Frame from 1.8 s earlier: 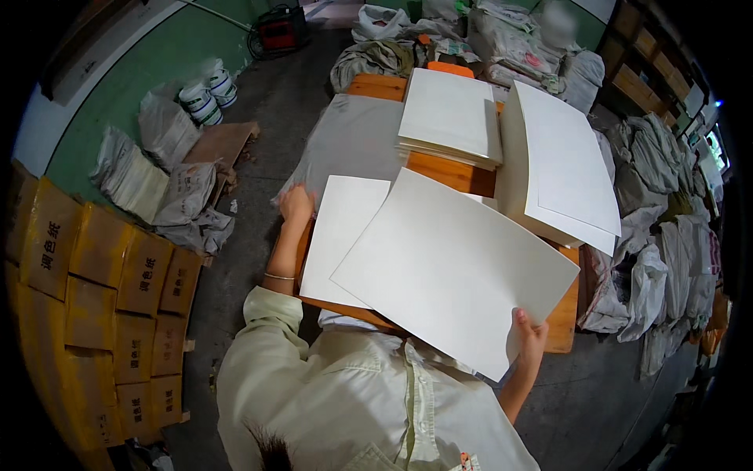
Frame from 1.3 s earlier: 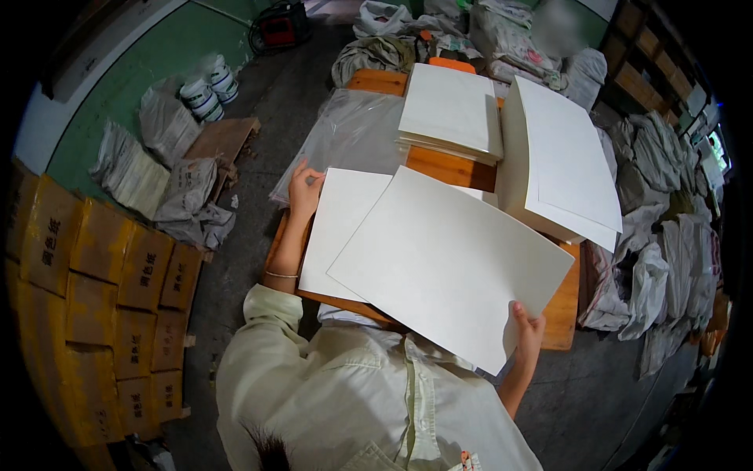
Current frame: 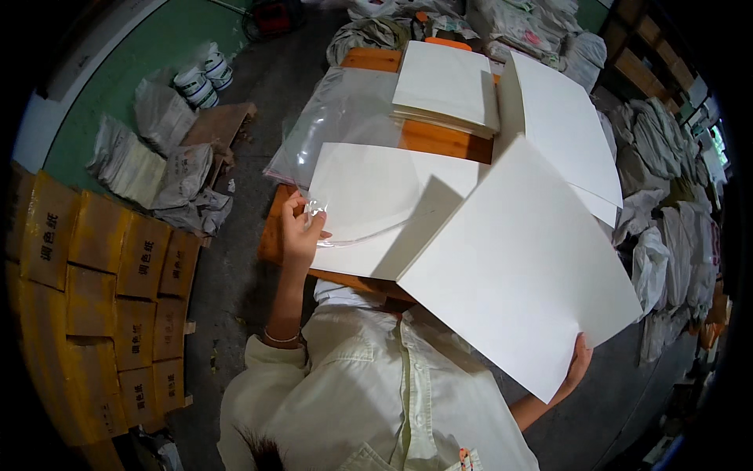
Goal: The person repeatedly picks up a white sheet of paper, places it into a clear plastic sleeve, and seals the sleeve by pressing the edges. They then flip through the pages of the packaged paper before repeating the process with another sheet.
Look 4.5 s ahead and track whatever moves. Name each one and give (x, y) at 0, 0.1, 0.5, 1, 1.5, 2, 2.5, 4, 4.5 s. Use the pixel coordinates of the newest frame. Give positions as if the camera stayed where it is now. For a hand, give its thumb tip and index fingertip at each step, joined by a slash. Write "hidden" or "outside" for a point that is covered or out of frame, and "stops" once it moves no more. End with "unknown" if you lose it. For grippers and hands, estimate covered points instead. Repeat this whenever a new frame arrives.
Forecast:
sheaf of white paper: (524, 265) (534, 274) (536, 281) (489, 322) (466, 330) (465, 325) (478, 292) (457, 273) (456, 275)
clear plastic sleeve: (359, 171) (364, 177) (376, 202) (370, 200) (370, 198) (371, 198) (365, 202) (361, 205) (356, 205)
left hand: (323, 214)/(307, 200) (336, 222)/(312, 201) (358, 275)/(350, 244) (367, 246)/(368, 225) (373, 239)/(375, 226) (381, 229)/(378, 225) (375, 243)/(379, 236) (376, 288)/(375, 287) (374, 282)/(373, 274)
right hand: (584, 335)/(574, 325) (587, 342)/(574, 331) (583, 346)/(566, 340) (560, 353)/(548, 348) (545, 346)/(538, 345) (547, 344)/(541, 340) (552, 336)/(545, 333) (521, 329)/(513, 326) (521, 330)/(513, 327)

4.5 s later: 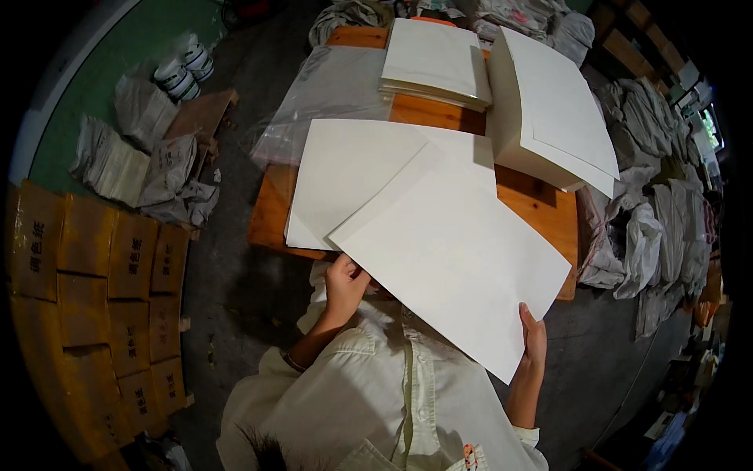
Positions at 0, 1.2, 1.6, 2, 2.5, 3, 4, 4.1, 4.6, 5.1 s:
sheaf of white paper: (453, 250) (442, 253) (440, 257) (433, 258) (415, 236) (395, 224) (407, 156) (424, 144) (409, 153) (409, 153)
clear plastic sleeve: (347, 183) (341, 191) (341, 196) (356, 216) (379, 215) (395, 225) (409, 162) (425, 149) (409, 162) (409, 161)
left hand: (371, 262)/(369, 254) (399, 281)/(397, 272) (401, 286)/(400, 277) (407, 291)/(408, 282) (425, 298)/(426, 290) (461, 307)/(464, 301) (449, 322)/(459, 318) (435, 316)/(446, 316) (324, 261)/(350, 274) (323, 253)/(335, 262)
right hand: (524, 303)/(515, 301) (520, 298)/(513, 294) (519, 300)/(513, 294) (518, 295)/(512, 289) (507, 284)/(505, 274) (485, 277)/(474, 267) (467, 220)/(468, 204) (462, 209)/(467, 198) (429, 273)/(414, 262) (341, 251)/(340, 241)

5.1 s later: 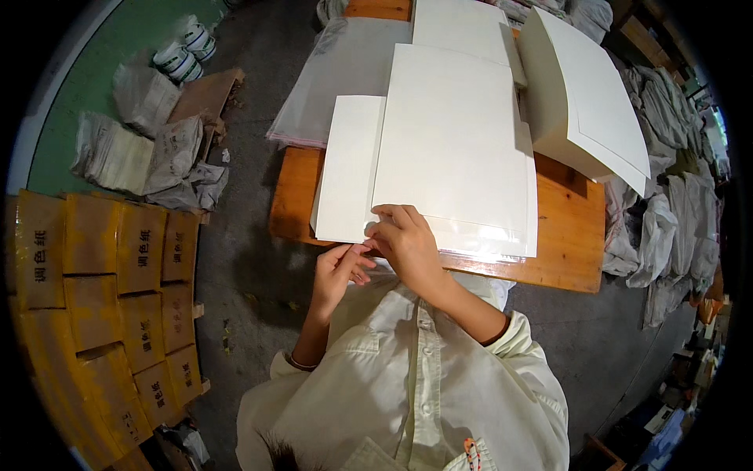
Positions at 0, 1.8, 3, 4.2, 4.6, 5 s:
sheaf of white paper: (453, 139) (449, 156) (447, 156) (458, 175) (454, 173) (451, 171)
clear plastic sleeve: (453, 147) (448, 164) (446, 165) (457, 179) (453, 176) (451, 174)
left hand: (354, 245)/(367, 253) (357, 252)/(369, 262) (351, 244)/(362, 252) (356, 249)/(354, 230) (355, 248)/(356, 240) (349, 249)/(353, 245)
right hand: (376, 243)/(375, 233) (377, 269)/(374, 257) (378, 294)/(376, 288) (531, 272)/(543, 256) (514, 267)/(516, 264) (515, 269)/(517, 268)

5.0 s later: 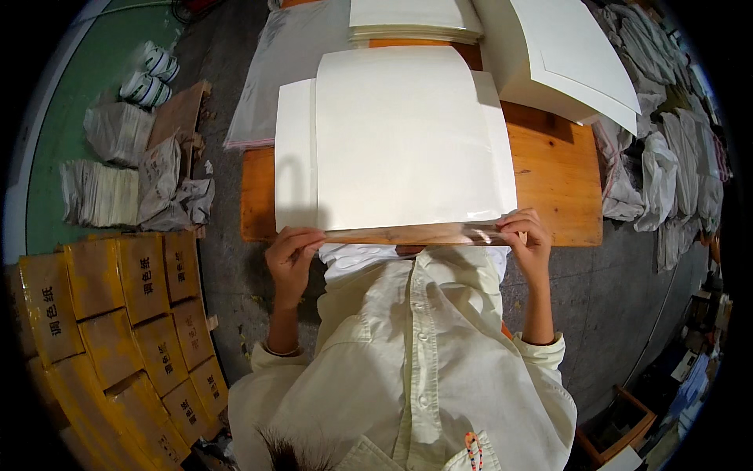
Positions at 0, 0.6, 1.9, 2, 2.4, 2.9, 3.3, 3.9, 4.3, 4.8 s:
sheaf of white paper: (402, 139) (409, 142) (405, 142) (405, 142) (408, 143) (416, 139) (413, 138) (403, 171) (386, 186) outside
clear plastic sleeve: (402, 142) (409, 144) (406, 144) (405, 145) (408, 146) (416, 141) (413, 140) (403, 171) (386, 186) outside
left hand: (317, 241)/(319, 236) (324, 238)/(322, 236) (322, 224)/(315, 226) (320, 222)/(314, 222) (383, 230)/(386, 218) (428, 247)/(432, 207) (347, 232)/(348, 204) (348, 267)/(347, 264) (358, 279)/(353, 264) (365, 222)/(350, 189)
right hand: (500, 232)/(502, 230) (506, 229)/(506, 228) (501, 214)/(512, 211) (501, 216)/(510, 212) (493, 220)/(491, 209) (444, 234)/(453, 194) (473, 230)/(493, 191) (547, 253)/(506, 248) (484, 241)/(474, 232) outside

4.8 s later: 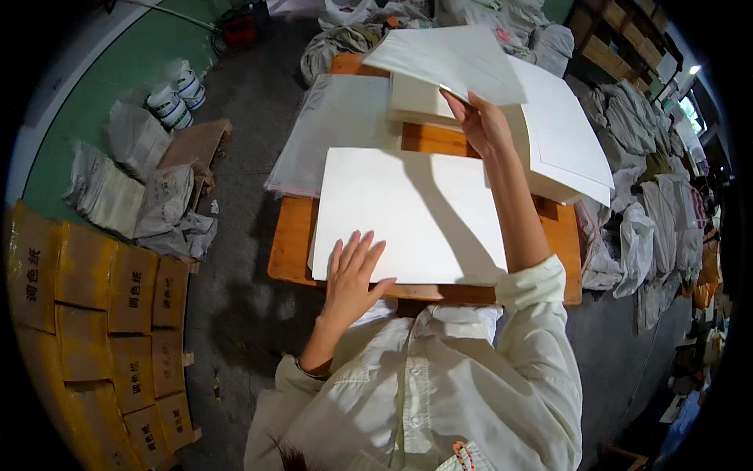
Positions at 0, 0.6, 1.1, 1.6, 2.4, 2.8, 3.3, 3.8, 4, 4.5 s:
sheaf of white paper: (449, 61) (436, 78) (440, 79) (453, 86) stops
clear plastic sleeve: (449, 61) (436, 78) (440, 79) (453, 86) stops
left hand: (389, 277)/(380, 247) (390, 287)/(380, 252) (388, 288)/(380, 251) (442, 266)/(436, 239) (445, 210)/(453, 221) (460, 214)/(461, 222) (441, 212)/(443, 201) (454, 226)/(460, 220) (458, 230)/(463, 222) (459, 232)/(462, 211)
right hand: (466, 93)/(454, 92) (452, 107)/(451, 112) (460, 110)/(461, 119) (508, 233)/(514, 218) (444, 262)/(468, 214) (474, 253)/(497, 214) (498, 265)/(506, 242) (501, 266)/(517, 231) (499, 263)/(515, 227) (500, 279)/(509, 240)

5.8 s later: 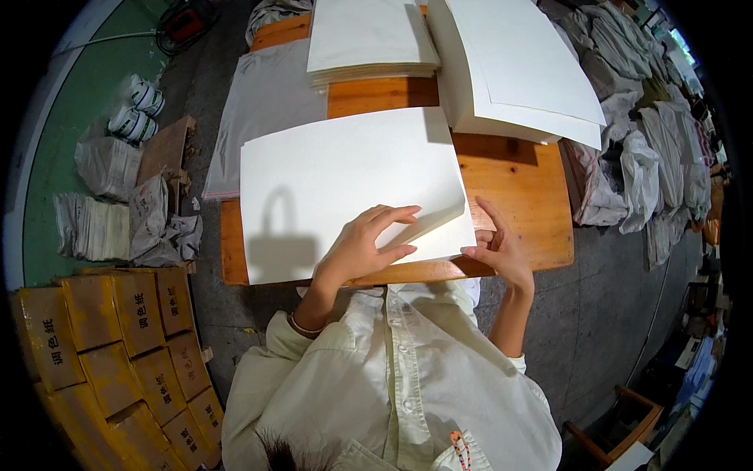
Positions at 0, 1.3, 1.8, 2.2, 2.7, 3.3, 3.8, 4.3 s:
left hand: (409, 249)/(415, 207) (412, 257)/(428, 223) (409, 251)/(425, 220) (410, 254)/(426, 217) (409, 258)/(428, 234) (406, 248)/(427, 227) (402, 243)/(420, 221) (409, 248)/(424, 220)

